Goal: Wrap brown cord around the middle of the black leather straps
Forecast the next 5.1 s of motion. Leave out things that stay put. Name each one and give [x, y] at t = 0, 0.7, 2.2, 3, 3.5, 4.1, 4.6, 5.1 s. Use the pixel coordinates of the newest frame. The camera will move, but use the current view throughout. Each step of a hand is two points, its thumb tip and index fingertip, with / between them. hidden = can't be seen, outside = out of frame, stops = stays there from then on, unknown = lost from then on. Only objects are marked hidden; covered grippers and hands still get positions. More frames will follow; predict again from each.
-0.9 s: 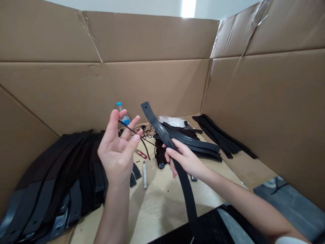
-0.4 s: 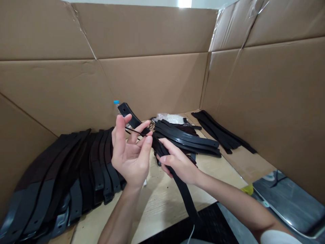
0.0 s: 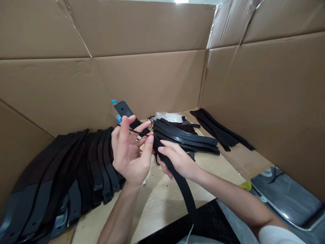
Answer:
long curved black strap: [169, 165] [176, 164] [205, 154] [201, 162] [196, 173] [211, 172] [207, 147] [203, 125]
brown cord: [143, 135] [146, 138] [173, 145] [186, 155] [177, 158] [182, 161] [183, 146] [175, 129]
left hand: [153, 136]/[133, 115] [139, 131]/[132, 118] [165, 154]/[169, 140] [163, 144]/[167, 145] [170, 144]/[175, 147] [173, 147]/[179, 151] [173, 146]/[178, 148] [175, 144]/[174, 139]
right hand: [156, 147]/[154, 153] [161, 147]/[162, 154] [192, 142]/[195, 149] [191, 162]/[196, 169] [189, 180]/[197, 182] [190, 186]/[198, 187] unknown

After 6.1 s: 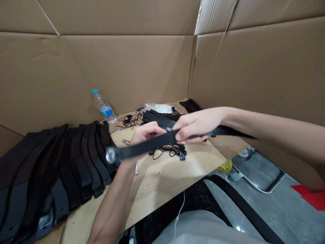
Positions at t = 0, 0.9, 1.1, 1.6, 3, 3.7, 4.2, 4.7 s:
long curved black strap: [197, 133] [208, 110] [176, 121] [174, 126] [214, 106] [178, 125] [172, 126] [178, 128]
brown cord: [172, 136] [160, 126] [154, 117] [154, 118] [165, 129] [158, 117] [156, 119] [163, 121]
left hand: [169, 134]/[168, 137] [156, 127]/[160, 128] [150, 123]/[154, 121] [154, 123]/[155, 120] [165, 131]/[168, 138] [157, 124]/[158, 122] [156, 124]/[157, 123] [160, 128]/[161, 129]
right hand: [176, 142]/[189, 142] [167, 125]/[171, 129] [158, 119]/[162, 120] [156, 116]/[160, 124] [173, 132]/[175, 133] [161, 119]/[165, 123] [156, 121]/[160, 128] [165, 121]/[167, 132]

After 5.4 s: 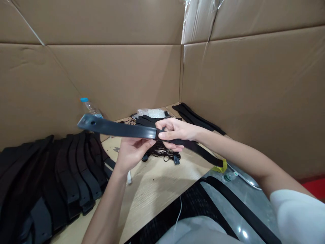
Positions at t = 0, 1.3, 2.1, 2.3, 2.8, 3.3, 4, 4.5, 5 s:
long curved black strap: [174, 139] hidden [165, 129] [162, 129] [163, 136] [160, 139] [156, 144] [159, 131] [172, 123]
brown cord: [157, 135] [148, 126] [145, 121] [145, 122] [146, 128] [144, 128] [140, 135] [139, 125] [146, 124]
left hand: [156, 139]/[155, 139] [150, 131]/[148, 129] [150, 129]/[146, 126] [149, 129]/[144, 125] [146, 131]/[142, 122] [144, 129]/[139, 125] [139, 130]/[139, 128] [133, 126]/[131, 130] [109, 123]/[94, 109]

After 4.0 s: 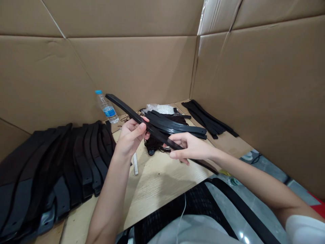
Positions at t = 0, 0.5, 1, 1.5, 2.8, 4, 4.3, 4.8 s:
long curved black strap: [165, 140] [168, 127] [184, 119] [194, 123] [197, 114] [182, 116] [193, 115] [196, 124]
brown cord: [150, 129] [149, 119] [156, 118] [167, 126] [165, 126] [156, 121] [162, 122] [168, 129]
left hand: [149, 124]/[148, 122] [144, 119]/[141, 124] [121, 115]/[107, 101] [153, 133]/[167, 123] [157, 131]/[161, 126] [144, 124]/[147, 120] [155, 128]/[155, 119] [162, 132]/[157, 125]
right hand: [167, 152]/[167, 152] [175, 131]/[181, 141] [188, 127]/[198, 133] [202, 131]/[204, 128] [202, 113]/[217, 114] [193, 114]/[197, 114] [201, 118]/[204, 108] [205, 122]/[218, 125]

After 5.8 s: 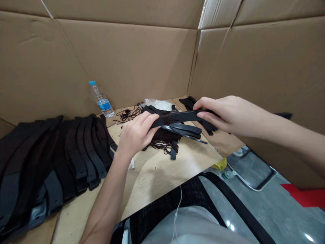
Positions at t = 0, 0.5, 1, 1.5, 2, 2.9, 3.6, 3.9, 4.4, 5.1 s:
long curved black strap: [185, 117] [182, 115] [196, 113] [196, 119] [189, 119] [193, 123] [182, 124] [179, 125] [182, 122] [195, 121]
brown cord: [164, 120] [161, 117] [168, 118] [169, 122] [161, 121] [164, 124] [163, 126] [161, 124] [164, 123] [173, 124]
left hand: [158, 124]/[159, 118] [152, 121]/[154, 117] [164, 124]/[162, 116] [163, 125]/[165, 116] [157, 121]/[155, 119] [163, 127]/[161, 120] [159, 128]/[160, 123] [155, 125]/[156, 123] [159, 125]/[160, 119] [168, 131]/[173, 119]
right hand: [199, 115]/[195, 114] [197, 114]/[192, 113] [216, 111]/[208, 112] [226, 116]/[220, 126] [207, 117]/[204, 121] [200, 127]/[197, 119] [193, 123]/[201, 133] [189, 127]/[189, 130] [193, 123]/[196, 131] [205, 124]/[203, 120]

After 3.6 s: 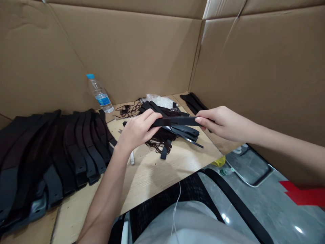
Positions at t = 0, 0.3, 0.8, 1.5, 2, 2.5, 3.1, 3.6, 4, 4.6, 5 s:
long curved black strap: [184, 121] [180, 121] [183, 119] [197, 118] [195, 119] [187, 122] [189, 127] [186, 125] stops
brown cord: [164, 122] [162, 120] [165, 119] [175, 120] [173, 121] [168, 122] [171, 127] [166, 126] [168, 127] [166, 124] [170, 125]
left hand: [160, 124]/[161, 118] [156, 121]/[156, 119] [160, 121]/[161, 115] [169, 127]/[175, 115] [167, 126]/[172, 117] [164, 126]/[164, 120] [165, 127]/[164, 124] [167, 128]/[165, 125] [168, 132]/[164, 125] [164, 127]/[164, 121] [168, 129]/[168, 121]
right hand: [195, 119]/[203, 129] [191, 123]/[190, 127] [195, 119]/[198, 127] [208, 120]/[206, 117] [210, 119]/[212, 122] [196, 123]/[201, 124] [200, 125]/[201, 126] [199, 128]/[199, 125] [195, 125]/[203, 133] [196, 124]/[202, 133] [197, 132]/[194, 123]

